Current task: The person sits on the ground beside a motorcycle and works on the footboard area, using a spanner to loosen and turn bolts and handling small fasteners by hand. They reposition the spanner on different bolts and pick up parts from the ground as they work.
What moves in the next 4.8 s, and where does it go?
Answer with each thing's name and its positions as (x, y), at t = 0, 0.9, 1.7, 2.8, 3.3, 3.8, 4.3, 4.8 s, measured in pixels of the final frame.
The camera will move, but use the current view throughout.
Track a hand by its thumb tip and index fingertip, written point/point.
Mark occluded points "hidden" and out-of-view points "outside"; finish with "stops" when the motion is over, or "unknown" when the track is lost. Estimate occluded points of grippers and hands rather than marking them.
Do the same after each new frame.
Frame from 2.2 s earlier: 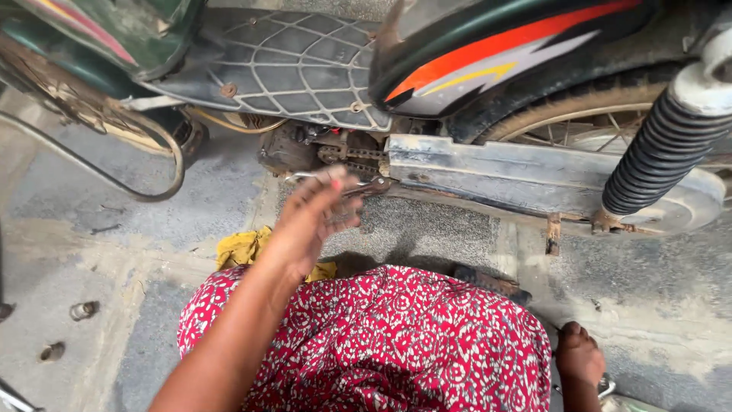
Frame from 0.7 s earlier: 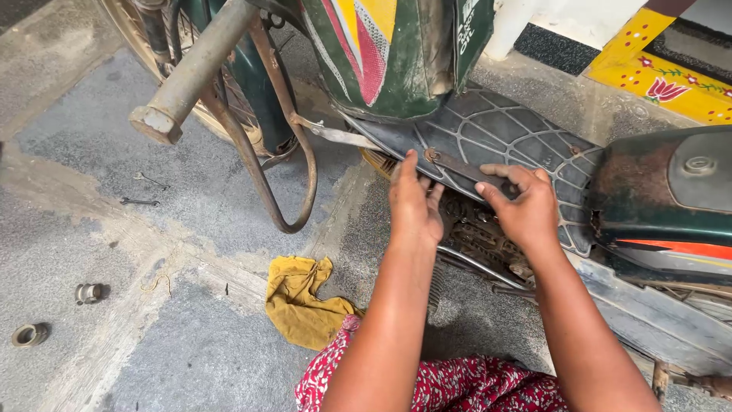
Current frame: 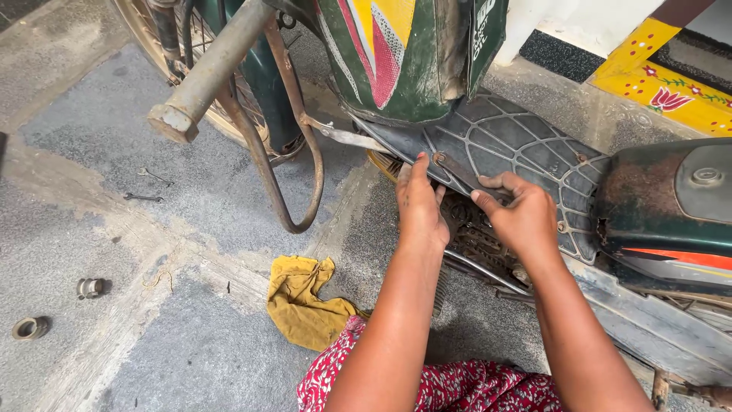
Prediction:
flat dark metal spanner: (471, 180) (481, 149) (496, 153) (474, 184) (475, 186) (476, 185) (477, 186) (466, 194)
right hand: (475, 196)/(485, 181) (496, 161)/(488, 144) (510, 171)/(520, 145) (483, 210)/(494, 188) (484, 213)/(495, 191) (489, 214)/(500, 193) (488, 212)/(497, 191) (468, 222)/(481, 200)

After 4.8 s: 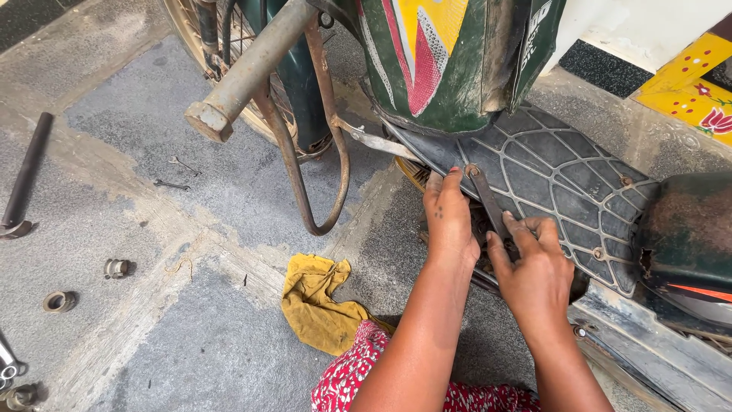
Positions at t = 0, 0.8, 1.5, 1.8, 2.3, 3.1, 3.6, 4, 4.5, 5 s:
flat dark metal spanner: (492, 208) (513, 196) (519, 138) (524, 192) (514, 195) (512, 196) (514, 194) (516, 192) (516, 183) (505, 148)
right hand: (491, 238)/(508, 216) (521, 218)/(528, 194) (567, 129)/(538, 116) (546, 208)/(552, 189) (531, 219)/(542, 200) (530, 222)/(538, 202) (543, 219)/(539, 196) (542, 217)/(542, 194) (541, 203)/(540, 183) (533, 141)/(523, 125)

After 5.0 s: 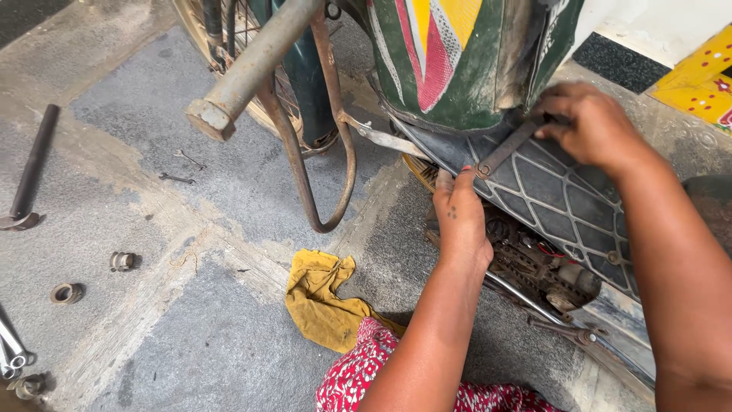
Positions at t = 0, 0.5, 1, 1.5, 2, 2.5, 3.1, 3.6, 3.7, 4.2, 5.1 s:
flat dark metal spanner: (514, 142) (551, 139) (521, 200) (515, 204) (507, 204) (533, 179) (536, 195) (516, 202) (516, 202) (523, 199) (524, 189)
left hand: (468, 168)/(467, 155) (470, 164)/(465, 154) (470, 166)/(461, 154) (470, 165)/(464, 154) (469, 164)/(464, 152) (472, 166)/(459, 154) (470, 164)/(449, 164) (472, 165)/(461, 157) stops
right hand: (542, 134)/(532, 118) (603, 153)/(590, 130) (535, 236)/(555, 216) (524, 240)/(545, 224) (512, 244)/(530, 225) (560, 198)/(572, 176) (572, 211)/(581, 207) (541, 242)/(550, 233) (540, 242)/(548, 232) (546, 238)/(555, 224) (554, 220)/(554, 198)

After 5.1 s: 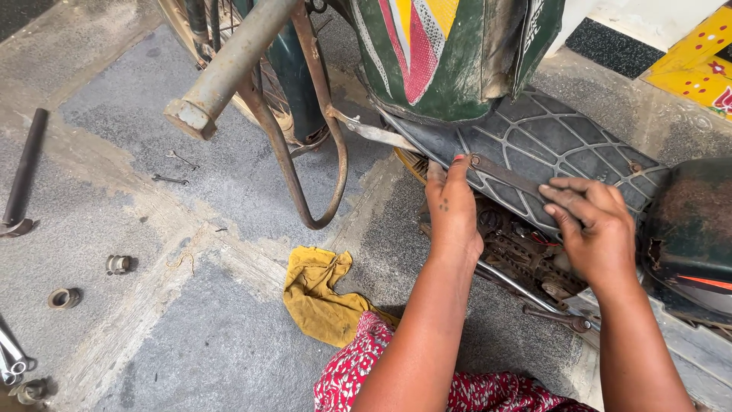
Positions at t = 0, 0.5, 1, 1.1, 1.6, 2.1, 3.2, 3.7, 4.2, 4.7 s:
flat dark metal spanner: (515, 180) (510, 141) (491, 129) (483, 149) (471, 169) (505, 158) (513, 179) (515, 183) (520, 174) (516, 154)
right hand: (547, 209)/(545, 187) (543, 140)/(559, 116) (516, 86)/(517, 70) (516, 87)/(514, 76) (497, 158)/(466, 129) (527, 172)/(529, 151) (542, 205)/(542, 182) (539, 209)/(540, 184) (550, 196)/(561, 167) (549, 161)/(548, 134)

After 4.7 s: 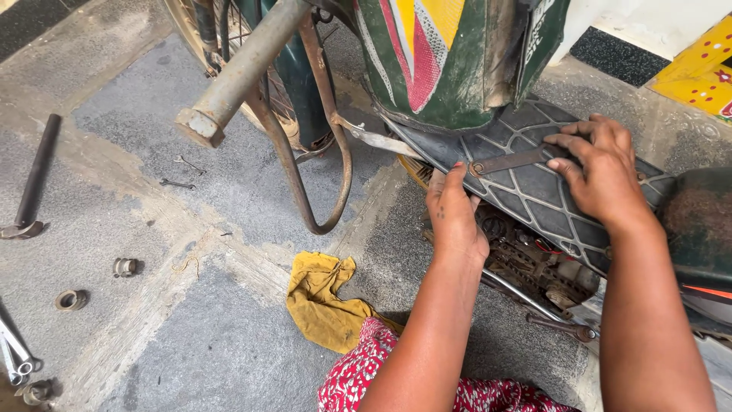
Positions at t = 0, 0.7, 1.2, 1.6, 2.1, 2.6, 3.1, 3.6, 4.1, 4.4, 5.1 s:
flat dark metal spanner: (518, 159) (495, 136) (497, 140) (510, 147) (514, 173) (520, 178) (521, 178) (504, 145) (497, 138) (548, 92) (563, 144)
left hand: (460, 165)/(462, 151) (460, 162)/(463, 151) (458, 162)/(462, 149) (457, 163)/(460, 151) (456, 163)/(461, 151) (457, 164)/(463, 153) (456, 163)/(462, 150) (458, 163)/(462, 149) (453, 164)/(462, 151) (448, 162)/(457, 152) (429, 186)/(421, 170)
right hand: (551, 166)/(550, 139) (518, 118)/(523, 93) (515, 141)/(507, 122) (527, 153)/(522, 132) (530, 186)/(535, 168) (558, 201)/(574, 183) (543, 217)/(550, 201) (515, 168)/(523, 149) (495, 119)/(534, 111) (523, 102)/(559, 107) (590, 127)/(584, 130)

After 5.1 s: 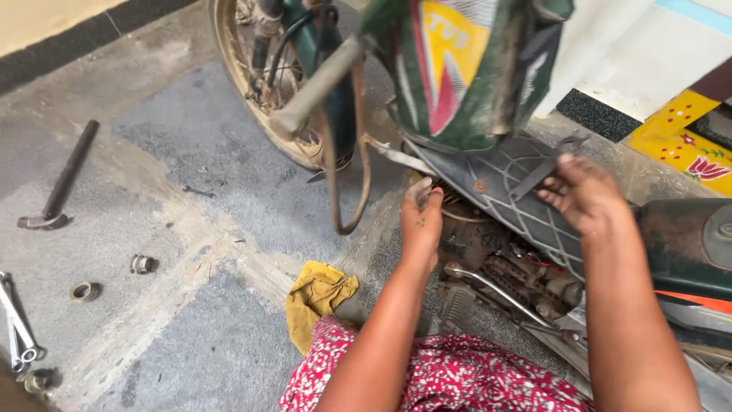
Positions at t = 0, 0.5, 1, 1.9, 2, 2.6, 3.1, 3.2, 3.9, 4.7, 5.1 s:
flat dark metal spanner: (544, 171) (518, 185) (527, 203) (509, 198) (507, 194) (516, 186) (503, 207) (502, 208) (496, 210) (515, 185) (525, 174)
left hand: (438, 191)/(431, 181) (474, 212)/(458, 178) (476, 219)/(469, 178) (475, 222)/(471, 180) (475, 222)/(471, 180) (474, 225)/(470, 182) stops
right hand: (565, 158)/(561, 160) (541, 192)/(548, 172) (540, 219)/(544, 198) (524, 210)/(526, 193) (525, 206)/(525, 189) (529, 204)/(539, 193) (510, 229)/(522, 218) (506, 232)/(519, 221) (495, 238)/(513, 226) (531, 193)/(531, 176) (550, 179)/(545, 160)

